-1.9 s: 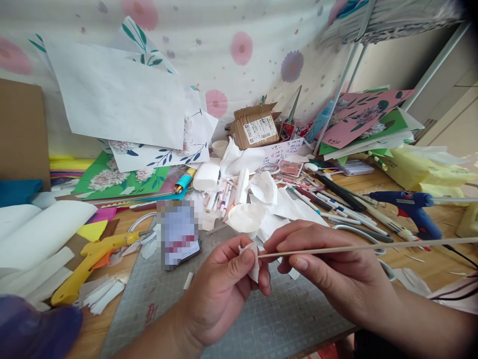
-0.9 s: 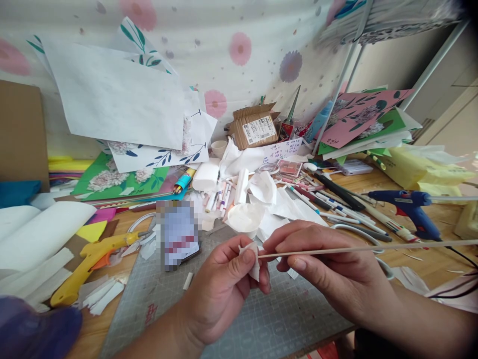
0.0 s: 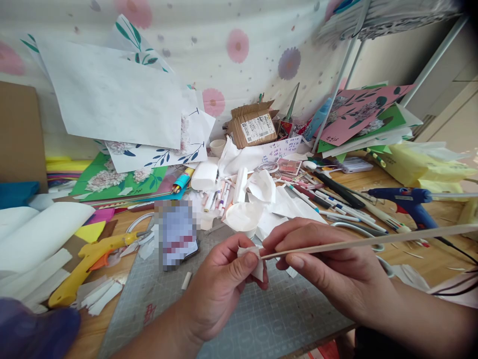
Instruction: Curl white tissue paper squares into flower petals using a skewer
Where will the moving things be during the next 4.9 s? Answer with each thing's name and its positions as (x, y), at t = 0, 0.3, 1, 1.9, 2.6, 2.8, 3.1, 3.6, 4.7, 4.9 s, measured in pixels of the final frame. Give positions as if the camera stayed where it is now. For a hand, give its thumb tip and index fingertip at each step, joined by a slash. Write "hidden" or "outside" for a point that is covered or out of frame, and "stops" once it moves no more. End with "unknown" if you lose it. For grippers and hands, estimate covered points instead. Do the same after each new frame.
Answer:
flat pointed wooden stick: (358, 242) (362, 239) (348, 231) (332, 200) (354, 234) (353, 234) (357, 239) (358, 239) (352, 240) (355, 235)
white tissue paper square: (254, 261) (258, 255) (258, 254) (258, 276) (261, 275) (260, 275) (261, 277) (262, 280) (266, 271) (263, 263)
left hand: (258, 252)/(254, 268) (251, 244)/(249, 250) (255, 253)/(251, 267) (251, 279)/(237, 284) (265, 270)/(247, 261) (265, 267)/(246, 259) (268, 271)/(247, 260) (270, 274)/(250, 262) (267, 272)/(253, 272) (258, 270)/(255, 281)
right hand: (288, 260)/(276, 269) (290, 256)/(277, 262) (282, 246)/(272, 250) (278, 216)/(271, 220) (301, 259)/(284, 257) (300, 261)/(284, 263) (298, 266)/(283, 268) (295, 270)/(281, 271) (289, 265)/(277, 269) (289, 259)/(275, 262)

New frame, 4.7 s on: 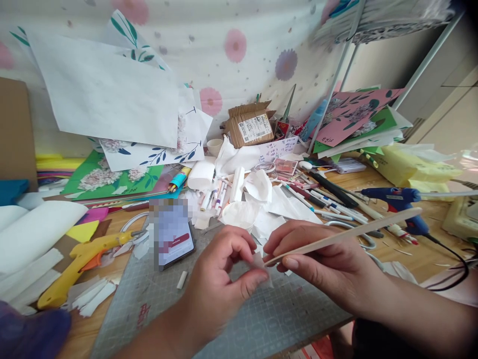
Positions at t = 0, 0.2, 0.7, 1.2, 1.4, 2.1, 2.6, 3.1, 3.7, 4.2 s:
flat pointed wooden stick: (344, 236) (347, 232) (334, 237) (333, 197) (292, 211) (321, 205) (270, 205) (293, 242) (283, 248) (288, 232)
white tissue paper square: (261, 269) (259, 261) (255, 255) (253, 256) (253, 256) (253, 256) (253, 256) (253, 256) (255, 258) (257, 260)
thin white tissue layer: hidden hidden hidden (221, 218) (211, 207) hidden hidden hidden hidden hidden
left hand: (262, 269)/(248, 269) (253, 267)/(250, 278) (247, 255)/(248, 266) (208, 220)/(209, 228) (200, 214)/(203, 219) (243, 238)/(242, 226) (242, 241)/(241, 231) (221, 232)/(229, 231) (248, 259)/(259, 267) (248, 266)/(258, 262)
right hand: (284, 262)/(271, 265) (283, 255)/(269, 259) (272, 256)/(262, 262) (282, 203)/(274, 208) (265, 211)/(258, 213) (274, 211)/(268, 212) (252, 213)/(250, 218) (274, 257)/(272, 265) (267, 262)/(264, 271) (269, 249)/(263, 253)

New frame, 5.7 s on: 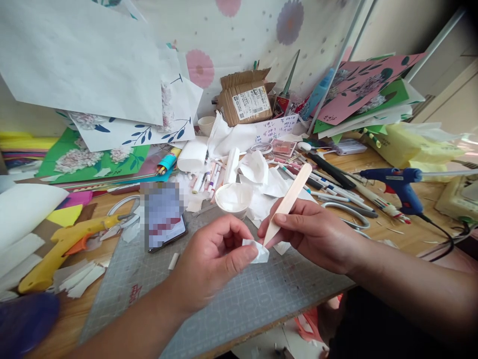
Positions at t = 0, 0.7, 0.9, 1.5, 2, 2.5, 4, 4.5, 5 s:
flat pointed wooden stick: (288, 203) (343, 205) (333, 209) (318, 199) (322, 200) (324, 201) (354, 169) (369, 172) (327, 192)
white tissue paper square: (256, 251) (250, 252) (246, 253) (246, 252) (249, 251) (249, 249) (269, 205) (278, 211) (239, 241)
left hand: (259, 246)/(252, 246) (250, 236)/(246, 249) (249, 233)/(246, 249) (246, 237)/(242, 250) (246, 242)/(246, 254) (243, 244)/(245, 257) (201, 204)/(203, 214) (211, 213)/(229, 200) (255, 245)/(246, 229)
right hand: (275, 218)/(273, 227) (283, 233)/(274, 238) (276, 239)/(265, 246) (273, 225)/(261, 229) (272, 227)/(262, 235) (273, 232)/(261, 237) (305, 189)/(294, 193) (313, 197)/(301, 201) (282, 220)/(271, 224)

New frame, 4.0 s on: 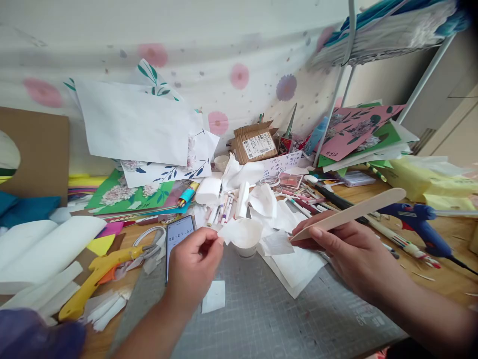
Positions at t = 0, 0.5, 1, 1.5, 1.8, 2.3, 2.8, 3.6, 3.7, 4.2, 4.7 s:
flat pointed wooden stick: (349, 214) (360, 219) (323, 238) (332, 239) (333, 241) (336, 241) (340, 257) (364, 228) (363, 230) (345, 239) (320, 244)
white tissue paper square: (278, 243) (285, 250) (252, 277) (255, 285) (257, 286) (258, 285) (259, 283) (282, 258) (282, 259) (267, 272) (256, 280)
left hand: (219, 239)/(220, 248) (226, 247)/(242, 235) (266, 283)/(258, 266) (264, 278)/(259, 284) (266, 279)/(260, 286) (261, 275)/(254, 280) (261, 283)/(258, 288) (213, 230)/(215, 232) (223, 233)/(227, 234) (253, 276)/(258, 287) (256, 279)/(255, 289)
right hand: (309, 230)/(300, 233) (316, 239)/(306, 241) (288, 261)/(279, 264) (293, 263)/(283, 263) (291, 268)/(280, 269) (290, 267)/(280, 270) (281, 278)/(268, 283) (314, 249)/(303, 254) (313, 250)/(303, 256) (297, 260)/(288, 265) (277, 266)/(265, 274)

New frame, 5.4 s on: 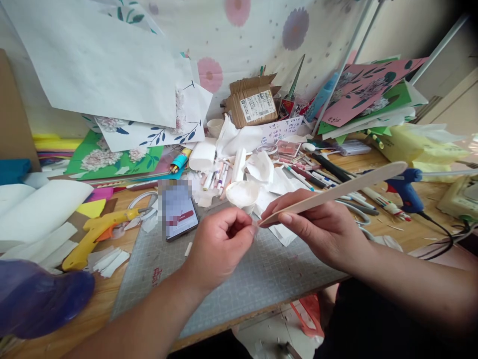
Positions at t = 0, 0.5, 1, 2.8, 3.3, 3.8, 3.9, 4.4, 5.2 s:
flat pointed wooden stick: (334, 193) (357, 153) (290, 188) hidden hidden hidden (350, 210) (296, 218) (299, 220)
white tissue paper square: (255, 228) (273, 186) (244, 189) hidden hidden hidden hidden hidden hidden
left hand: (254, 227)/(253, 235) (221, 205)/(222, 210) (207, 196)/(213, 199) (276, 249)/(266, 253) unknown
right hand: (278, 216)/(268, 223) (306, 171)/(298, 175) (260, 194)/(255, 196) unknown

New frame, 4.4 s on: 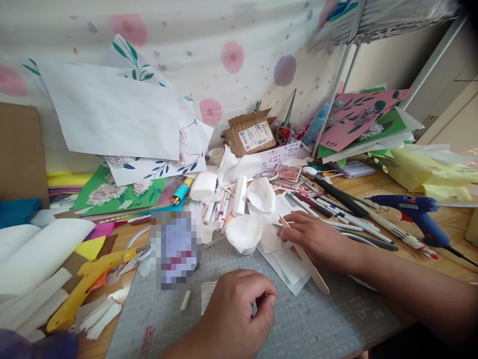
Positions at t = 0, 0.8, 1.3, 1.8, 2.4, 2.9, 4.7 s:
flat pointed wooden stick: (305, 257) (308, 260) (310, 255) outside (286, 264) (335, 231) outside
white tissue paper square: (208, 296) (208, 296) (208, 296) (208, 296) (208, 296) (215, 297) (249, 280)
left hand: (265, 295)/(273, 309) (257, 288)/(266, 302) (255, 283)/(262, 297) (254, 280)/(261, 291) (283, 341)/(282, 346) (205, 299)/(213, 288) (250, 271)/(244, 275)
right hand: (293, 242)/(284, 245) (290, 243)/(289, 248) (295, 243)/(293, 243) outside (269, 254)/(266, 242) (311, 214)/(309, 208) outside

